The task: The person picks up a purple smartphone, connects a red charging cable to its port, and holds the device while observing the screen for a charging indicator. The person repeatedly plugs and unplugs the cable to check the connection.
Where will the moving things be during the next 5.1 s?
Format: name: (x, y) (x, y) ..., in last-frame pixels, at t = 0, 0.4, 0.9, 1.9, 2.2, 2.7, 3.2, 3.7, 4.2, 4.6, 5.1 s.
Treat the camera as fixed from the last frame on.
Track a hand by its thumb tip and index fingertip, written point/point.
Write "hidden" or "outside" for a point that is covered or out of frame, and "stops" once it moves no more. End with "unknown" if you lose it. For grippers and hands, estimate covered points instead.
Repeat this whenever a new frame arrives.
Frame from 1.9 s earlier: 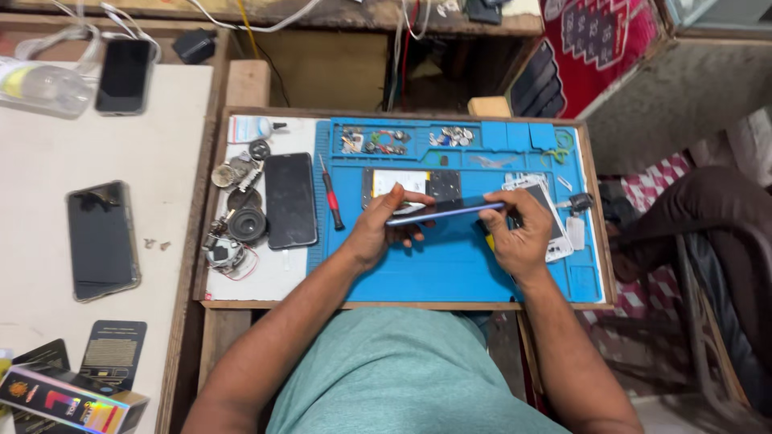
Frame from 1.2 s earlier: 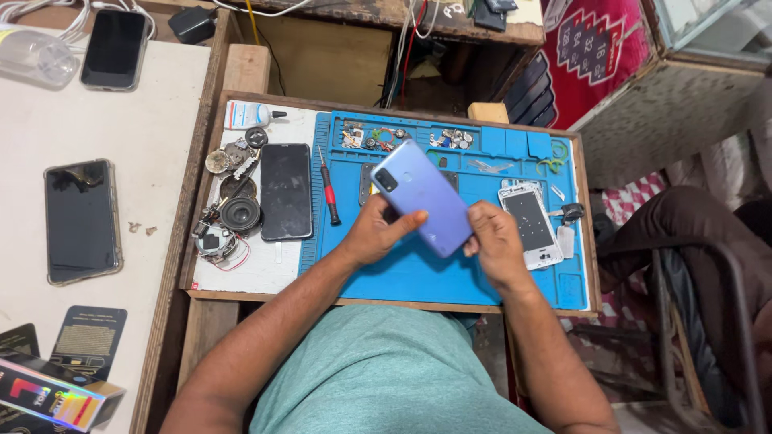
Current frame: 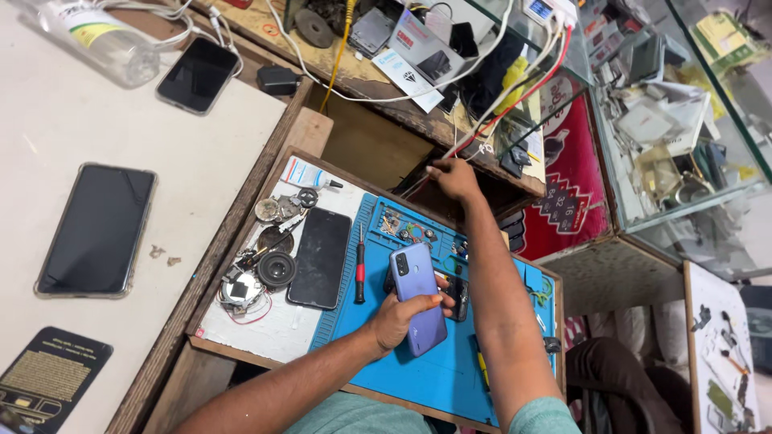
purple smartphone: (419, 297) (420, 299) (420, 298) (422, 297) (420, 297) (416, 295) (414, 294) (413, 293) (423, 226) (415, 231) (417, 231)
red charging cable: (485, 123) (495, 156) (519, 162) (561, 227) (543, 255) (547, 246) (549, 251) (492, 188) (535, 225) (535, 241) (543, 253)
left hand: (436, 298)/(444, 287) (439, 299)/(447, 289) (438, 302)/(446, 289) (443, 301)/(450, 287) (440, 301)/(448, 287) (434, 301)/(441, 282) (433, 299)/(439, 280) (426, 294)/(431, 261) (440, 221)/(427, 194) (427, 220)/(427, 208) (436, 230)/(430, 211)
right hand: (414, 161)/(425, 151) (451, 187)/(453, 186) (489, 205)/(486, 200) (570, 360)/(567, 351) (542, 395)/(541, 390) (521, 413)/(521, 408) (591, 409)/(595, 403) (605, 299)/(609, 295) (500, 257)/(500, 242) (498, 269)/(503, 261) (505, 273)/(509, 269)

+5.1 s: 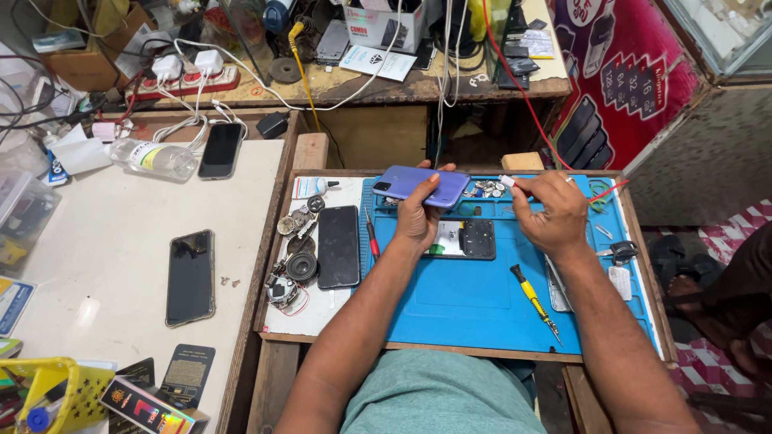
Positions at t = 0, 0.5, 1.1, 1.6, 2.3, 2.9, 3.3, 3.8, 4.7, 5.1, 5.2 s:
red charging cable: (552, 147) (583, 154) (590, 155) (585, 151) (586, 156) (589, 154) (584, 152) (575, 148) (578, 154) stops
left hand: (434, 177)/(429, 163) (430, 184)/(435, 171) (435, 188)/(438, 174) (439, 188)/(438, 173) (426, 184)/(439, 175) (437, 190)/(442, 176) (439, 189)/(435, 169) (454, 191)/(436, 165) (459, 194)/(438, 167) stops
right hand: (514, 187)/(516, 181) (491, 209)/(495, 204) (483, 211)/(487, 207) (487, 207)/(493, 212) (488, 205)/(494, 207) (485, 207)/(493, 214) (488, 204)/(495, 211) stops

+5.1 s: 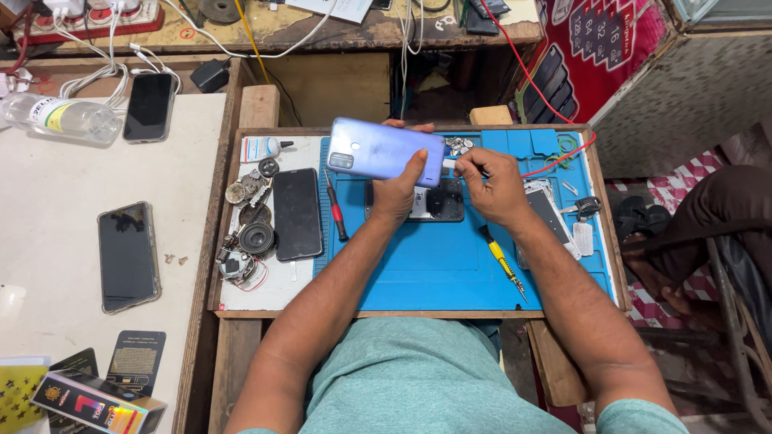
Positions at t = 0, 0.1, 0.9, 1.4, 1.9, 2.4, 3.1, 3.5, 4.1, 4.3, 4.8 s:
purple smartphone: (386, 152) (385, 151) (394, 148) (412, 139) (433, 123) (414, 117) (409, 128) (408, 126) (411, 130) (410, 131) (409, 139)
red charging cable: (549, 105) (548, 105) (530, 98) (515, 96) (504, 97) (505, 93) (500, 86) (495, 83) (501, 91) stops
left hand: (427, 152)/(403, 124) (427, 153)/(403, 126) (426, 145)/(397, 112) (448, 155)/(404, 112) (441, 142)/(433, 132) (418, 128)/(418, 129) (431, 141)/(428, 136) (431, 140)/(427, 138) (437, 145)/(434, 139) (436, 145)/(433, 138) (437, 150)/(441, 146)
right hand: (457, 160)/(460, 169) (458, 161)/(459, 171) (448, 180)/(445, 156) (454, 167)/(453, 146) (474, 145)/(476, 124) (473, 142)/(477, 121) (481, 142)/(481, 137) stops

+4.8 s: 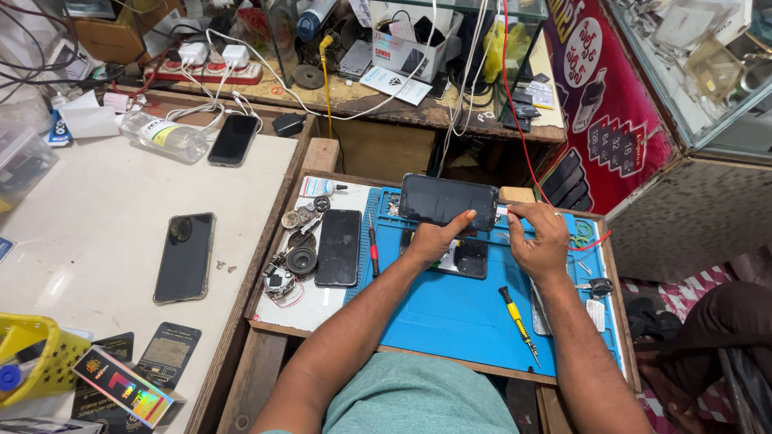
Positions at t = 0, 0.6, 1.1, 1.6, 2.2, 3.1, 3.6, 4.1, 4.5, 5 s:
purple smartphone: (448, 203) (448, 202) (448, 203) (442, 199) (431, 192) (444, 196) (451, 202) stops
red charging cable: (532, 175) (534, 177) (533, 177) (538, 173) (522, 179) (467, 152) (464, 152) (466, 156) stops
left hand: (471, 215)/(474, 213) (476, 222)/(476, 218) (477, 222)/(477, 218) (469, 210)/(469, 206) (458, 201)/(458, 199) (475, 209)/(472, 211) (478, 215)/(477, 215) (477, 217)/(473, 212) stops
right hand: (510, 215)/(510, 210) (513, 218)/(513, 213) (513, 218)/(512, 212) (518, 215)/(522, 201) (575, 207)/(611, 178) (537, 215)/(533, 191) (510, 218)/(511, 210) (507, 219)/(508, 212) (499, 223)/(502, 215) (500, 228)/(505, 219)

